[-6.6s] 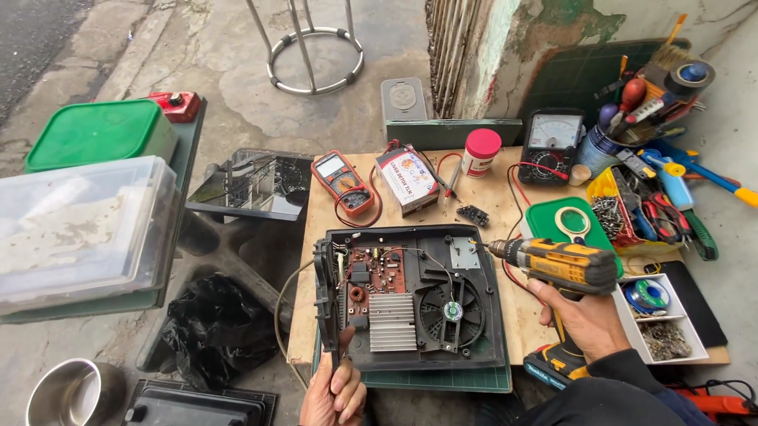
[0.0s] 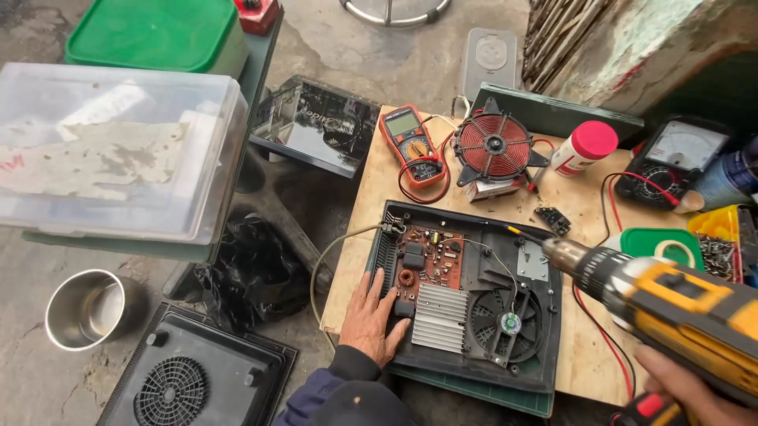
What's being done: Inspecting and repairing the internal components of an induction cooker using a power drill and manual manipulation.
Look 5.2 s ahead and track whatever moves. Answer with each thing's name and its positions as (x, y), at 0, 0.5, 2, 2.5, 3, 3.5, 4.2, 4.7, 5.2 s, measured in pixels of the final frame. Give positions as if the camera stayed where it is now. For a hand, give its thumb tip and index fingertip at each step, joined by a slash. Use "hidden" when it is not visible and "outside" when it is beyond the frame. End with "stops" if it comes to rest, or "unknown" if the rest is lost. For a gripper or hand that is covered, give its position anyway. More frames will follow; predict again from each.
yellow and black cordless drill: (681, 317) (587, 264) (551, 243) (517, 210) (524, 215) (579, 234) (543, 257) (491, 209) (485, 208)
left hand: (407, 320)/(397, 288) (406, 324)/(398, 290) (409, 323)/(404, 288) (410, 323)/(404, 287) (412, 317)/(405, 285) (425, 279)/(424, 258) (399, 273)/(399, 252) (388, 295)/(389, 282) (387, 294)/(389, 282)
right hand: (630, 405)/(625, 340) (579, 304)/(562, 278) (532, 266)/(544, 242) (524, 239)/(513, 228) (520, 247)/(503, 226) (554, 263)/(540, 230) (537, 309)/(512, 279) (471, 237)/(466, 233) (465, 236)/(455, 222)

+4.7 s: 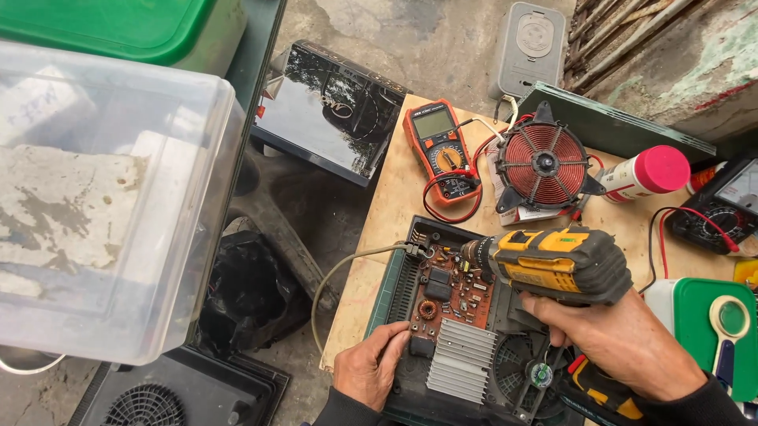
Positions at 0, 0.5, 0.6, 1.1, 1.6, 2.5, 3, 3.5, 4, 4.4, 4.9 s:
yellow and black cordless drill: (557, 267) (549, 265) (539, 259) (526, 243) (618, 312) (633, 384) (535, 384) (531, 384) (517, 387) (490, 346) (490, 365)
left hand: (406, 340)/(407, 322) (405, 339)/(406, 321) (405, 341)/(405, 319) (408, 295)/(414, 282) (447, 279)/(446, 252) (392, 345)/(398, 336) (412, 347)/(405, 324) (423, 353)/(408, 320) (423, 357)/(408, 318) (423, 342)/(412, 308) (421, 338)/(413, 316)
right hand: (527, 300)/(518, 291) (521, 299)/(504, 273) (523, 295)/(498, 266) (504, 279)/(483, 242) (568, 354)/(542, 318) (583, 412)/(592, 374) (515, 402)/(518, 354) (538, 376)/(523, 344) (495, 405)/(497, 342) (488, 380)/(469, 311) (485, 413)/(474, 358)

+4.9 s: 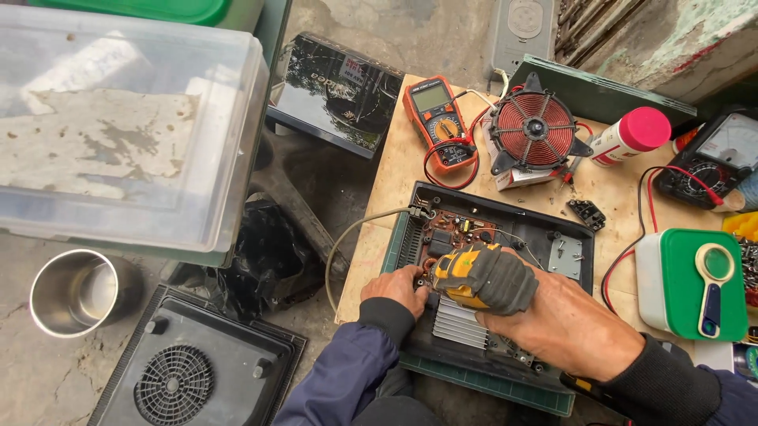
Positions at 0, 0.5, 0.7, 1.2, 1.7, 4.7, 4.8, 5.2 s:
yellow and black cordless drill: (483, 279) (492, 289) (532, 307) outside outside hidden outside outside
left hand: (426, 288)/(417, 271) (416, 279)/(412, 274) (422, 279)/(412, 273) (417, 269)/(406, 273) (418, 273)/(405, 270) (471, 343)/(459, 331) (469, 340)/(449, 317) (481, 341)/(446, 313)
right hand: (480, 316)/(470, 277) (482, 328)/(471, 305) (512, 346)/(498, 297) (754, 355)/(717, 342) outside/(737, 315) unknown

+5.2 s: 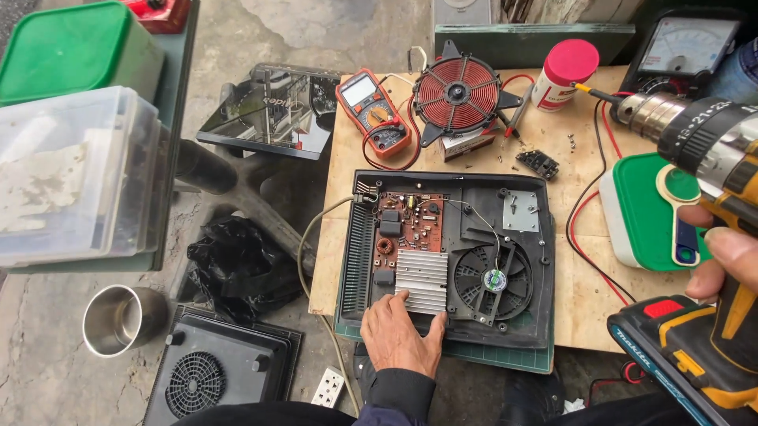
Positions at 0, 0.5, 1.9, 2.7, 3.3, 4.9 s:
yellow and black cordless drill: (728, 195) (685, 208) (713, 215) outside (746, 225) hidden
left hand: (443, 316)/(404, 294) (446, 317)/(405, 291) (439, 318)/(397, 285) (407, 224)/(405, 212) (414, 211)/(414, 207) (446, 303)/(395, 266)
right hand: (710, 230)/(691, 203) (677, 255)/(658, 253) (654, 239)/(639, 232) (707, 255)/(700, 314) (689, 260)/(681, 234) unknown

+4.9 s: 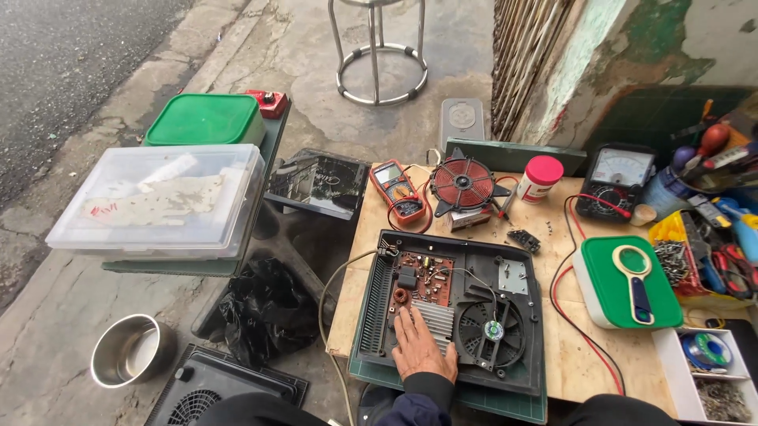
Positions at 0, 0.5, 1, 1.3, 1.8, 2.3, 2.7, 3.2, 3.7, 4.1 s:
circuit board with aluminium heatsink: (424, 301) (427, 291) (415, 282) (414, 281) (391, 274) (385, 289) stops
left hand: (452, 344)/(411, 307) (453, 329)/(418, 292) (414, 314)/(405, 296) (412, 318)/(406, 300) (362, 311)/(372, 301) (363, 337)/(377, 321) (374, 329)/(373, 321) stops

